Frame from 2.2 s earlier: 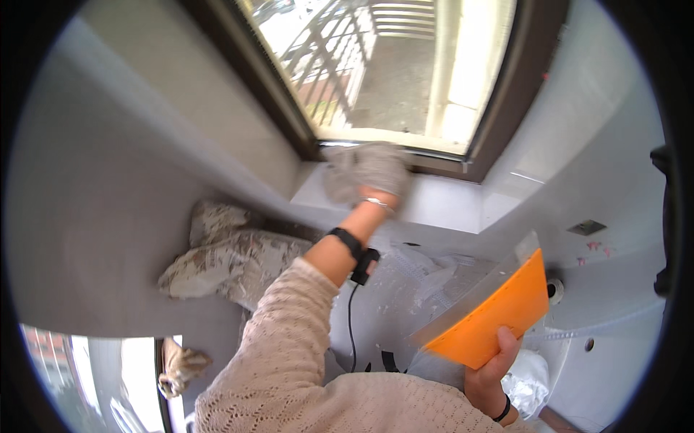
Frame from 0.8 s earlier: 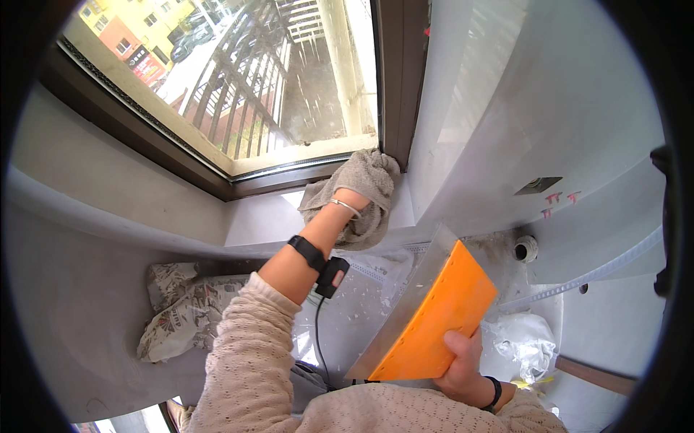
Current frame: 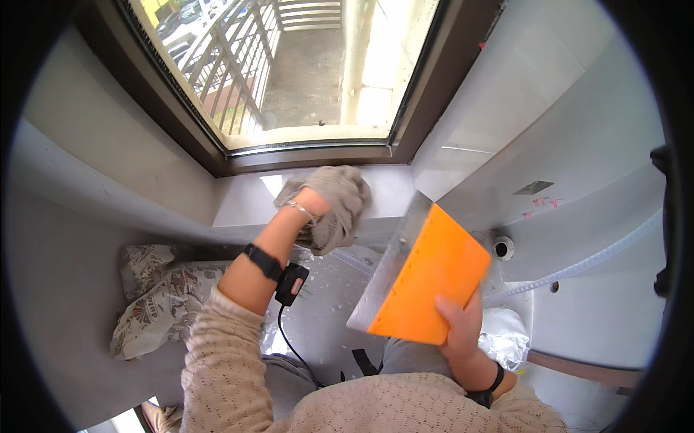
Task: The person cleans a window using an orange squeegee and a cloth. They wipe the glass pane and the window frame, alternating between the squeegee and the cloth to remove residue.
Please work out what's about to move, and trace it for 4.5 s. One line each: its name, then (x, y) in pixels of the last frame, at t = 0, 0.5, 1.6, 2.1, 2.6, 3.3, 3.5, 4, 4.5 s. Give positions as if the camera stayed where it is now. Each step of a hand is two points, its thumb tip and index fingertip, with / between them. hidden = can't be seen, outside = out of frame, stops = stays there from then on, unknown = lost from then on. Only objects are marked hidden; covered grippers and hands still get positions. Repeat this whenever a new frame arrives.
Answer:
orange squeegee: (423, 273) (407, 166) (404, 169) (427, 207) (458, 277) (470, 282) (474, 286) (487, 295) (473, 285)
grey-brown towel: (331, 204) (327, 196) (332, 196) (328, 193) (366, 202) (368, 215) (359, 236) (371, 283) (311, 224)
left hand: (352, 202)/(352, 191) (345, 187)/(346, 171) (351, 185)/(350, 172) (355, 197)/(351, 185) (399, 215)/(401, 207) (402, 243)/(405, 236) (389, 218)/(389, 211) (380, 257)/(388, 244) (294, 204)/(295, 199)
right hand: (439, 295)/(452, 257) (415, 160)/(421, 111) (407, 162)/(406, 117) (438, 203)/(462, 168) (470, 294)/(491, 267) (488, 300)/(497, 271) (492, 306)/(500, 276) (506, 317)/(513, 282) (498, 302)/(500, 269)

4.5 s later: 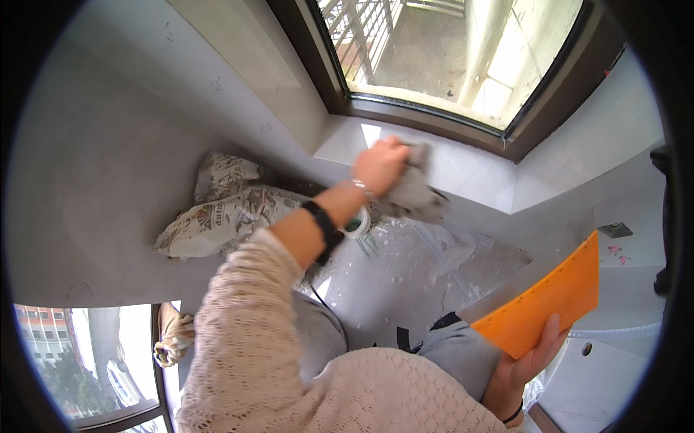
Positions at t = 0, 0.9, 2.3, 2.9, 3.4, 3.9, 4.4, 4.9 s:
orange squeegee: (540, 298) (526, 286) (420, 281) (406, 303) (536, 418) hidden hidden hidden
grey-brown towel: (410, 186) (400, 141) (392, 149) stops
tan cloth with blue patches: (173, 336) (173, 336) (184, 334) (186, 312) hidden hidden hidden hidden
left hand: (400, 161)/(402, 158) (377, 118)/(395, 118) (168, 341)/(167, 352) (164, 299)/(172, 298) unknown
right hand: (556, 322)/(566, 293) (543, 301)/(540, 274) (423, 297)/(425, 278) (410, 311)/(399, 302) outside/(511, 337) unknown

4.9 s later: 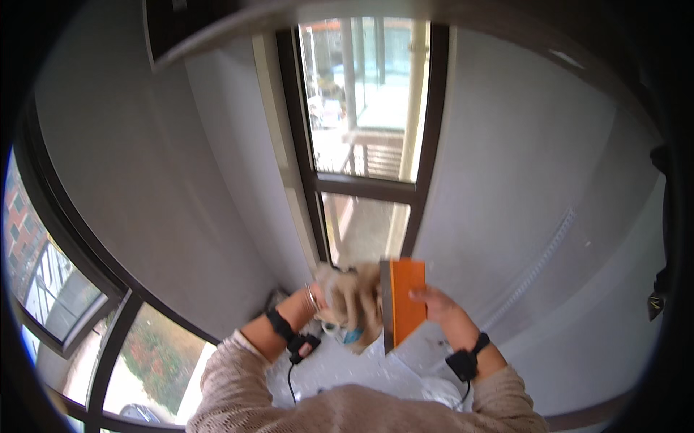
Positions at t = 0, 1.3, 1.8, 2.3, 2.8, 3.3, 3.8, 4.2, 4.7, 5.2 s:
orange squeegee: (402, 301) (433, 219) (436, 225) (456, 238) (463, 268) (473, 276) (482, 278) (464, 258) (478, 266) (463, 237)
tan cloth with blue patches: (351, 301) (296, 47) (306, 42) (314, 38) hidden hidden hidden hidden (408, 64) (316, 36)
left hand: (353, 282)/(369, 280) (326, 44)/(307, 33) outside (323, 6)/(312, 1) outside outside (425, 7)/outside (416, 2)/outside (415, 67)/(416, 46) (327, 10)/(313, 3)
right hand: (412, 296)/(398, 288) (443, 224)/(438, 214) (443, 226)/(446, 221) (463, 244)/(465, 237) (471, 274)/(477, 270) (479, 285)/(485, 279) (487, 286)/(492, 280) (469, 263)/(474, 260) (486, 270)/(489, 265) (471, 244)/(471, 236)

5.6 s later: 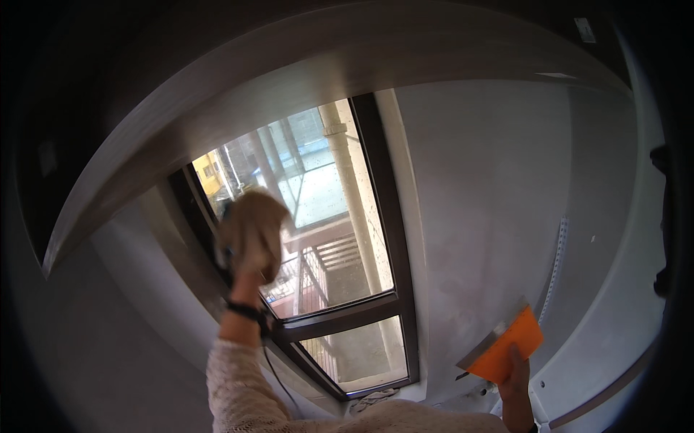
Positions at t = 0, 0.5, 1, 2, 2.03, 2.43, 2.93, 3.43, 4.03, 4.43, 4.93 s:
orange squeegee: (503, 344) (527, 356) (532, 358) (509, 377) (512, 377) (523, 378) (539, 389) (530, 390) (564, 389) (543, 381) (523, 369)
tan cloth with blue patches: (252, 229) (357, 257) (346, 145) (287, 342) (285, 345) (343, 135) (372, 304) (482, 278) (317, 158) (387, 301) (209, 227)
left hand: (268, 218)/(254, 204) (359, 262)/(350, 247) (369, 162)/(360, 157) (291, 327)/(281, 327) (293, 326)/(283, 325) (371, 137)/(356, 124) (381, 291)/(376, 289) (481, 304)/(483, 282) (367, 155)/(355, 152) (410, 304)/(401, 292) (232, 235)/(223, 224)
right hand: (516, 346)/(512, 335) (538, 357)/(535, 346) (541, 361)/(540, 350) (521, 375)/(512, 364) (523, 375)/(514, 365) (535, 380)/(532, 369) (549, 389)/(546, 380) (541, 390)/(538, 382) (573, 392)/(570, 381) (557, 379)/(547, 372) (537, 368)/(530, 360)

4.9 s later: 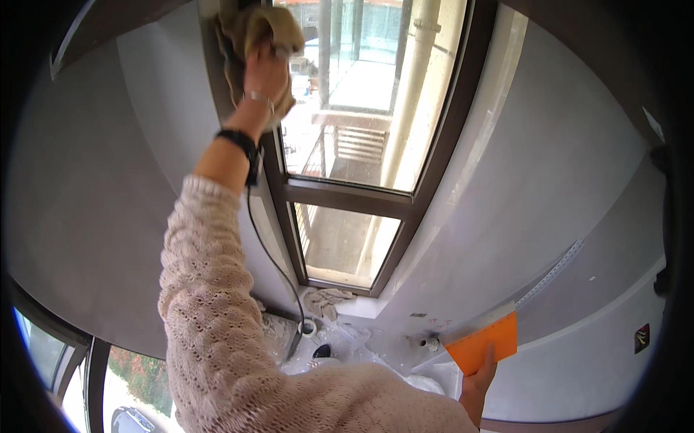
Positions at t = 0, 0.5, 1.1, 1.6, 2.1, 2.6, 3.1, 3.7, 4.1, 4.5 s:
orange squeegee: (481, 340) (487, 363) (493, 377) (488, 357) (484, 368) (483, 365) (493, 348) (495, 339) (495, 343) (499, 356)
tan cloth with blue patches: (260, 54) (302, 198) (347, 197) (425, 129) (388, 222) (403, 185) (300, 70) (274, 24) (284, 171) (292, 45)
left hand: (282, 69)/(277, 56) (329, 188)/(322, 187) (377, 195)/(366, 195) (433, 131)/(428, 116) (393, 210)/(384, 212) (408, 193)/(402, 174) (333, 75)/(308, 70) (300, 32)/(287, 34) (300, 177)/(294, 181) (307, 43)/(286, 48)
right hand: (493, 347)/(490, 336) (500, 366)/(495, 357) (505, 382)/(503, 374) (499, 361)/(498, 350) (497, 372)/(494, 365) (492, 370)/(488, 363) (505, 353)/(499, 345) (507, 340)/(502, 336) (507, 345)/(499, 341) (507, 359)/(504, 351)

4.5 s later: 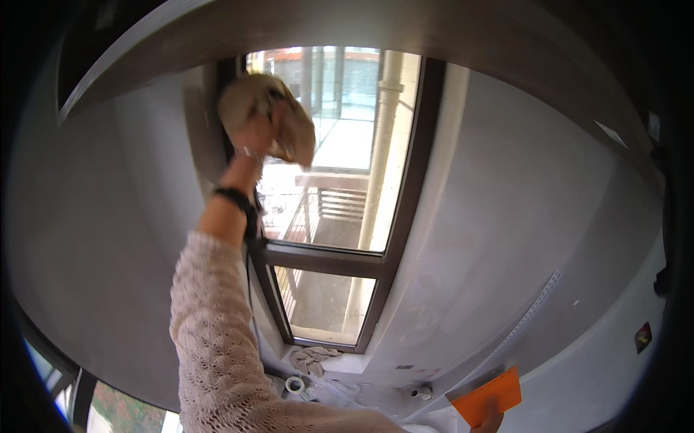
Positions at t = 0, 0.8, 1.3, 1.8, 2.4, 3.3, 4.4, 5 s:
orange squeegee: (486, 395) (481, 402) (458, 371) (451, 358) (461, 372) (473, 399) (472, 409) (431, 393)
tan cloth with blue patches: (267, 116) (363, 199) hidden hidden (358, 75) (246, 179) (284, 266) (357, 280)
left hand: (280, 115)/(262, 118) (381, 208)/(377, 184) (284, 79)/(288, 64) (335, 45)/(341, 32) (383, 55)/(390, 43) (257, 166)/(247, 158) (290, 263)/(278, 256) (376, 281)/(369, 271)
right hand: (494, 396)/(491, 390) (489, 407)/(489, 398) (462, 382)/(465, 376) (452, 369)/(456, 365) (464, 382)/(466, 376) (466, 404)/(478, 398) (481, 409)/(480, 400) (444, 391)/(442, 387)

